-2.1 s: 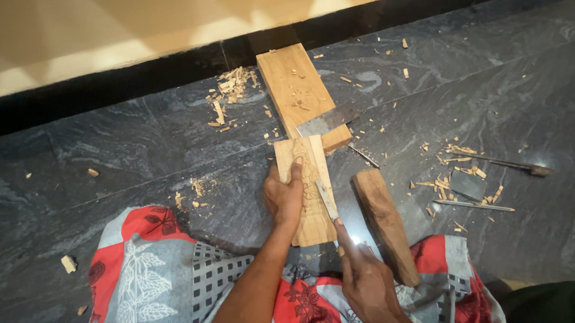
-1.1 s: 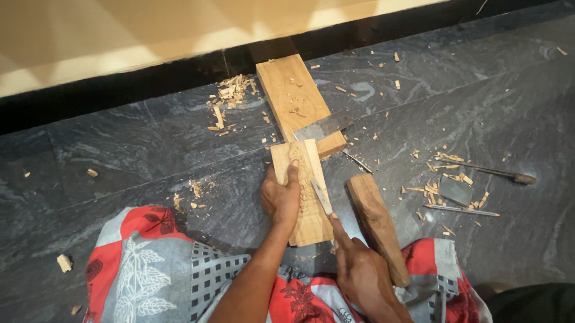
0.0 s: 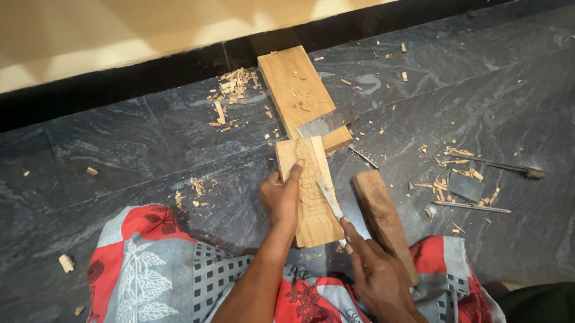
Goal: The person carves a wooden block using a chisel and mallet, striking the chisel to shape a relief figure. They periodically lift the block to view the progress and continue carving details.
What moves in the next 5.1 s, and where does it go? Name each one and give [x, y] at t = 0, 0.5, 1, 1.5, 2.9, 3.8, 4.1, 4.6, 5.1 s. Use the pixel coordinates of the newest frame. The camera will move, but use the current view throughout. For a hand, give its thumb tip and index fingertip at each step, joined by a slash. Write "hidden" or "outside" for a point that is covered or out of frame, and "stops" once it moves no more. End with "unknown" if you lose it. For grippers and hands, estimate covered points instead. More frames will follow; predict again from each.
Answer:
carved wooden relief block: [309, 191] [311, 191] [312, 191] [312, 193] [312, 190] [412, 222] [422, 224] [429, 233] [327, 183]
flat chisel with wooden handle: [345, 229] [347, 225] [347, 225] [348, 225] [376, 223] hidden hidden hidden [388, 220]
left hand: [300, 164]/[296, 172] [304, 164]/[295, 174] [305, 164]/[296, 174] [305, 166]/[294, 176] [284, 167]/[287, 175] [380, 189]/[387, 169] [385, 190]/[394, 163] [389, 188]/[398, 158] [306, 152]/[314, 153]
right hand: [353, 251]/[346, 219] [350, 252]/[346, 216] [351, 249]/[345, 216] [353, 251]/[345, 210] [373, 235]/[376, 212] [406, 227]/[400, 211] [390, 232]/[388, 215] [390, 237]/[387, 218] [384, 239]/[394, 211]

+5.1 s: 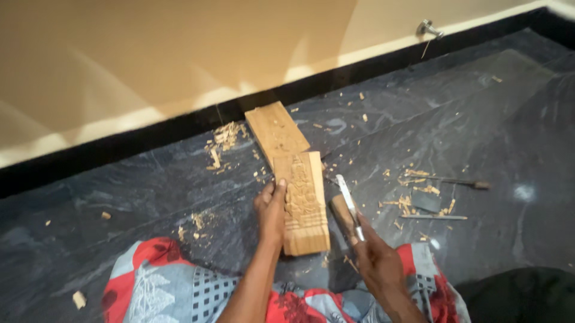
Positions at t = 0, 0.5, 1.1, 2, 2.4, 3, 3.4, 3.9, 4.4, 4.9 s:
carved wooden relief block: [302, 203] [289, 202] stops
flat chisel with wooden handle: [358, 231] [326, 232] [319, 227] [313, 227] [326, 220] [320, 221] [324, 226] [318, 223] [323, 230] [322, 234]
left hand: [282, 180]/[289, 181] [280, 176]/[272, 185] [284, 181]/[275, 189] [286, 180]/[275, 193] [285, 180]/[275, 194] [285, 180]/[274, 193] [286, 180]/[275, 193] [285, 179]/[276, 191] stops
right hand: [358, 248]/[363, 223] [327, 247]/[325, 220] [322, 244]/[318, 218] [312, 245]/[313, 218] [330, 232]/[322, 211] [321, 232]/[316, 214] [327, 238]/[324, 217] [319, 239]/[314, 215] [326, 239]/[323, 220] [322, 242]/[318, 224]

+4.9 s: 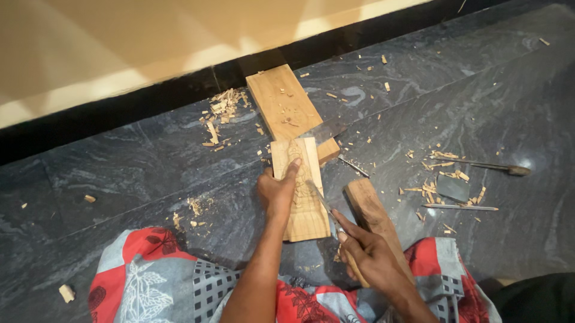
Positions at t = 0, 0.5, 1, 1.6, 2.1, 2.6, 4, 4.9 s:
flat chisel with wooden handle: [340, 229] [340, 227] [339, 227] [344, 229] [329, 234] [329, 237] [400, 208] [393, 216]
left hand: [298, 163]/[285, 171] [298, 163]/[285, 170] [299, 166]/[288, 170] [297, 166]/[288, 169] [297, 166]/[287, 168] [298, 166]/[288, 170] [323, 196]/[266, 159] [303, 169]/[262, 158]
right hand: [340, 239]/[335, 216] [341, 238]/[335, 214] [341, 236]/[334, 214] [348, 237]/[341, 217] [330, 249]/[328, 223] [326, 249]/[325, 221] [400, 215]/[404, 207] [397, 220]/[397, 215]

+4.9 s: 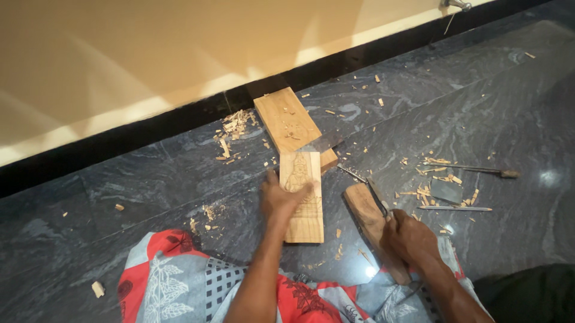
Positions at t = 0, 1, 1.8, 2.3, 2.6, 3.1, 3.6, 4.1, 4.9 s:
carved wooden relief block: [302, 196] [313, 180] [342, 162] [349, 165] [356, 163] [361, 163] [357, 164] stops
left hand: [304, 177]/[268, 170] [305, 185]/[302, 165] [313, 164]/[315, 139] [313, 161]/[319, 141] [322, 167]/[325, 139] [325, 170]/[327, 140] [319, 167]/[325, 139] stops
right hand: [391, 219]/[393, 216] [388, 219]/[390, 215] [391, 223]/[394, 220] [389, 228]/[395, 218] [388, 223]/[394, 215] [387, 226]/[395, 220] stops

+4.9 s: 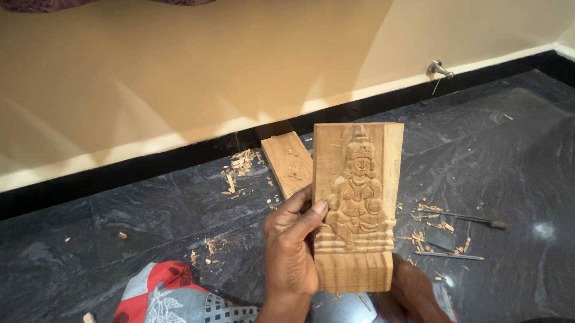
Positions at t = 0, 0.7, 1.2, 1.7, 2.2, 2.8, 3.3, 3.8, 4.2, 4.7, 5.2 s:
carved wooden relief block: [356, 206] [302, 239] [310, 238] [312, 238] [309, 245] [297, 259] [297, 261] [295, 263] [291, 264] [289, 257] [290, 254]
left hand: [322, 206]/[328, 182] [286, 230]/[289, 225] [293, 228]/[296, 220] [295, 229]/[298, 220] [295, 229]/[300, 221] [286, 237]/[286, 238] [281, 244]/[283, 242] [293, 302]/[274, 264] [285, 305]/[267, 264] [289, 296]/[263, 240] [289, 294]/[258, 247]
right hand: [383, 269]/[390, 259] [387, 259]/[390, 256] [385, 258]/[388, 255] [385, 258]/[387, 254] [384, 258]/[387, 256] stops

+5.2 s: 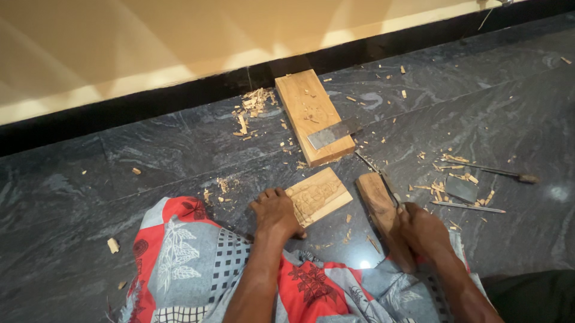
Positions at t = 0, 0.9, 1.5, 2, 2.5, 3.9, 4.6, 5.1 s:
carved wooden relief block: [307, 202] [309, 201] [317, 207] [367, 183] [386, 206] [346, 194] [319, 208] [320, 208]
left hand: [304, 238]/[276, 193] [304, 234]/[284, 186] [335, 231]/[302, 176] [375, 220]/[338, 160] [378, 218]/[377, 190] [338, 204]/[337, 184] [312, 200]/[312, 192] [304, 196]/[295, 188]
right hand: [402, 211]/[404, 209] [412, 211]/[418, 205] [406, 213]/[413, 207] [410, 209]/[385, 197] [412, 205]/[388, 195] [405, 202]/[412, 190] [403, 214]/[417, 207] [404, 213]/[411, 207]

